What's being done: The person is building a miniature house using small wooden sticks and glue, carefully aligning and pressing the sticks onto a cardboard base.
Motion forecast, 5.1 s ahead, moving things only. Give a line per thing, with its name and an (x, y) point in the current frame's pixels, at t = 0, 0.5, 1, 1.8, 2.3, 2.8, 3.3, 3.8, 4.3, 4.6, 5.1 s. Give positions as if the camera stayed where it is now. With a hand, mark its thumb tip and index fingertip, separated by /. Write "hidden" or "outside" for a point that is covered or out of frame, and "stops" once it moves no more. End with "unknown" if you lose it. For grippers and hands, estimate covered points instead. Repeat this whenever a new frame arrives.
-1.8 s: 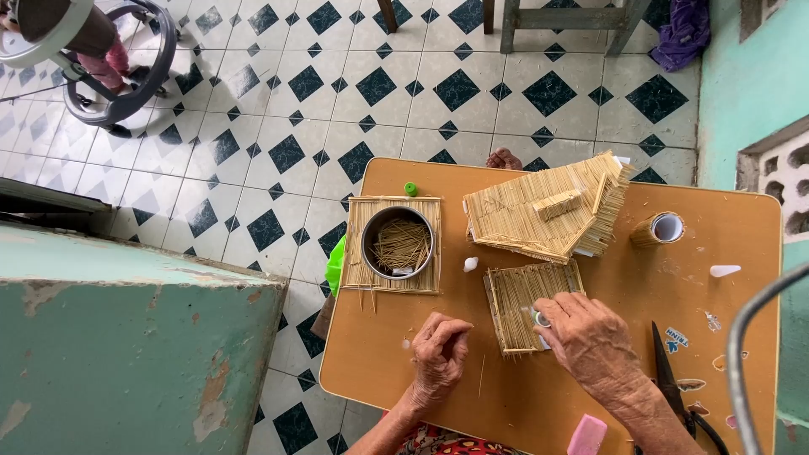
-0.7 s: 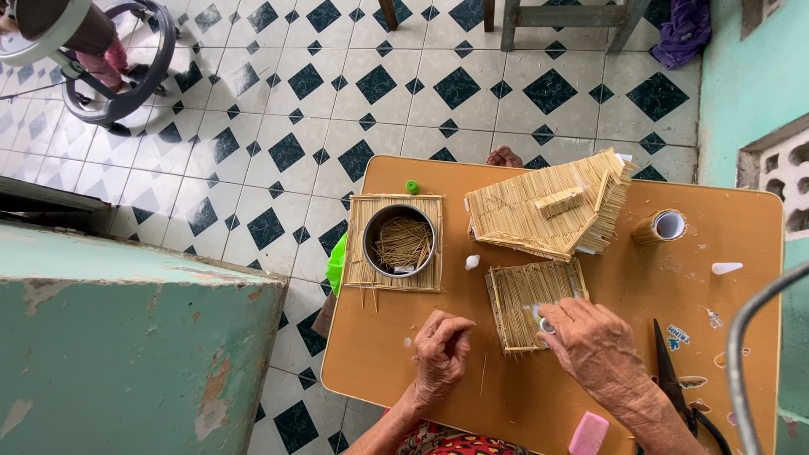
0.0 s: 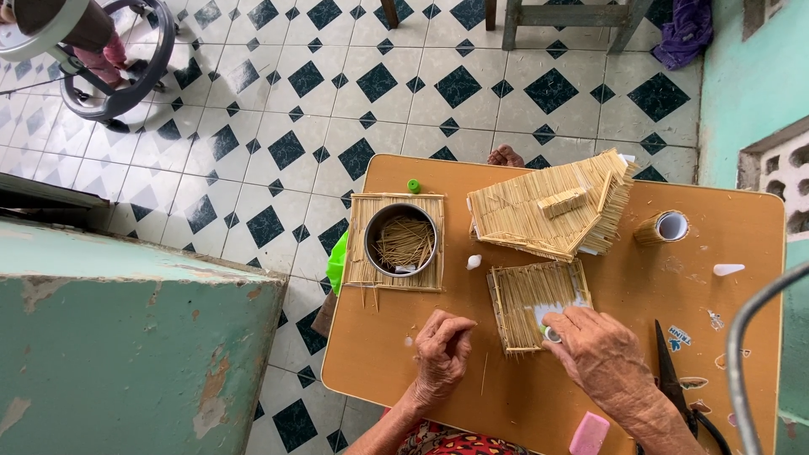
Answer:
green and white glue stick: (551, 334) (553, 338) (553, 335) (544, 316) (542, 311) (546, 319) (550, 332) (554, 341) (549, 330) (544, 317) (546, 322)
right hand: (548, 344)/(547, 317) (550, 350)/(551, 325) (550, 347)/(550, 321) (541, 329)/(541, 306) (541, 324)/(542, 302) (544, 330)/(545, 308) (550, 345)/(548, 319) (553, 355)/(554, 334) (549, 343)/(547, 315) (542, 329)/(543, 307) (544, 335)/(546, 316)

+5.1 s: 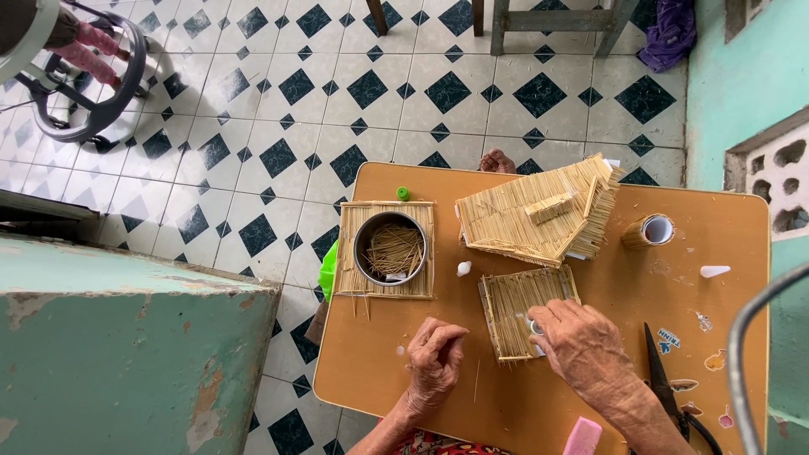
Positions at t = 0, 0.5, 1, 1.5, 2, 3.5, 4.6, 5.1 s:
green and white glue stick: (536, 326) (543, 347) (544, 353) (587, 359) (687, 313) (659, 290) stops
thin wooden stick: hidden hidden hidden hidden hidden (472, 349) (576, 372) (577, 379)
left hand: (460, 333)/(465, 331) (460, 334)/(465, 330) (462, 334)/(465, 331) (461, 334)/(465, 330) (460, 334)/(465, 330) (468, 343)/(472, 336) (560, 353)/(566, 360) (565, 363)/(564, 368)
right hand: (534, 339)/(536, 320) (542, 358)/(545, 341) (544, 367)/(548, 351) (587, 369)/(590, 354) (685, 333)/(684, 314) (635, 293)/(663, 281) (590, 377)/(592, 370) (579, 376)/(583, 386)

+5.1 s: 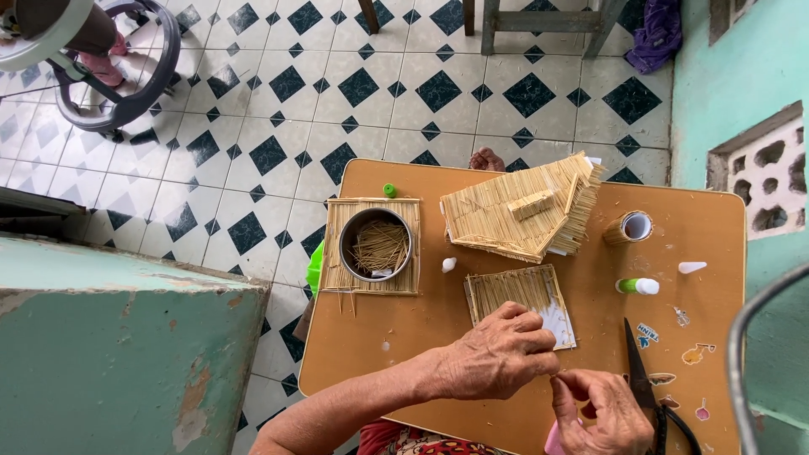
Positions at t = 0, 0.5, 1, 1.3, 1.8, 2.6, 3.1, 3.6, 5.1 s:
thin wooden stick: (555, 374) (547, 374) (534, 363) (529, 355) (525, 351) (523, 346) hidden hidden hidden
left hand: (544, 358)/(543, 363) (538, 339)/(553, 342) (496, 337)/(504, 339) (497, 346)/(504, 336) (498, 354)/(504, 337) (502, 356)/(506, 340) stops
right hand: (557, 370)/(561, 381) (568, 386)/(560, 403) (550, 370)/(546, 381) (539, 364)/(542, 373) (533, 362)/(541, 370) (528, 355)/(538, 367) stops

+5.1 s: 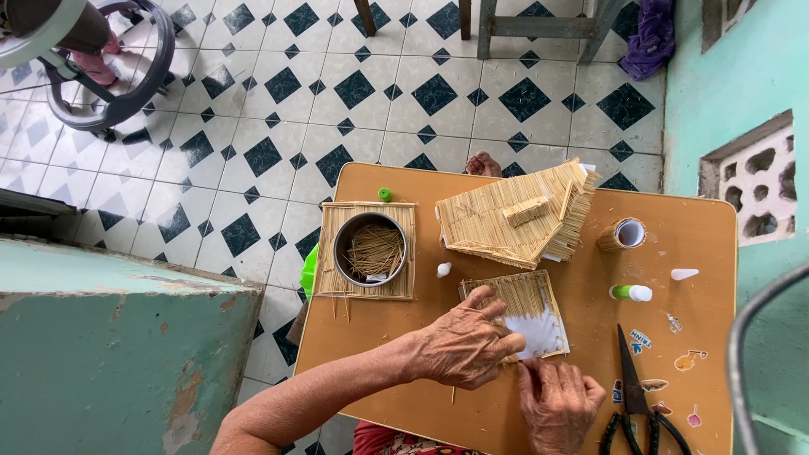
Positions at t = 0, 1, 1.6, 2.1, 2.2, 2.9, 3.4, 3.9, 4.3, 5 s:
right hand: (519, 361)/(532, 368) (527, 365)/(533, 359) (520, 360)/(527, 346) (518, 358)/(527, 349) stops

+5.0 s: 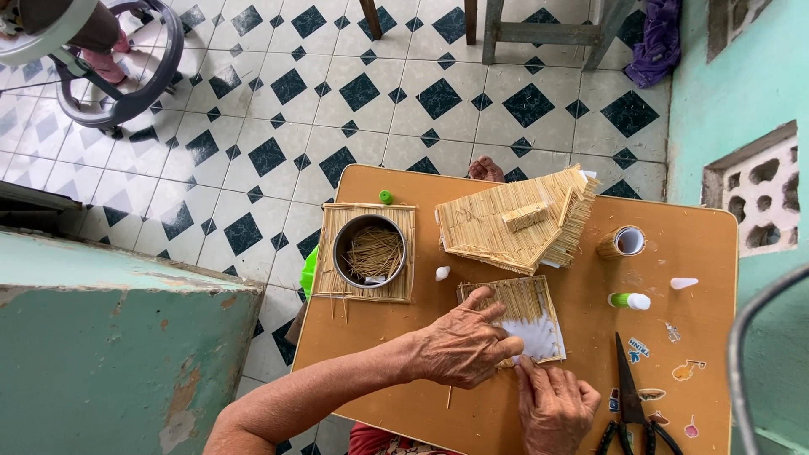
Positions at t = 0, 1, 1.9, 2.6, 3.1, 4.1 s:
left hand: (498, 357)/(500, 351) (495, 354)/(495, 352) (494, 357)/(494, 354) (487, 358)/(493, 354) (491, 357)/(496, 353) (474, 344)/(495, 343)
right hand: (516, 360)/(525, 360) (509, 368)/(511, 354) (511, 366)/(513, 357) (507, 373)/(511, 350) stops

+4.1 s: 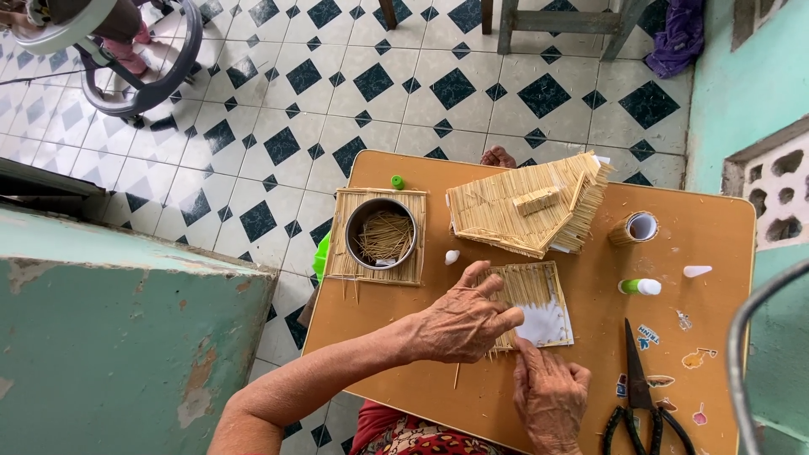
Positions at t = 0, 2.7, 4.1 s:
right hand: (520, 358)/(518, 336) (517, 382)/(517, 365) (506, 395)/(508, 378)

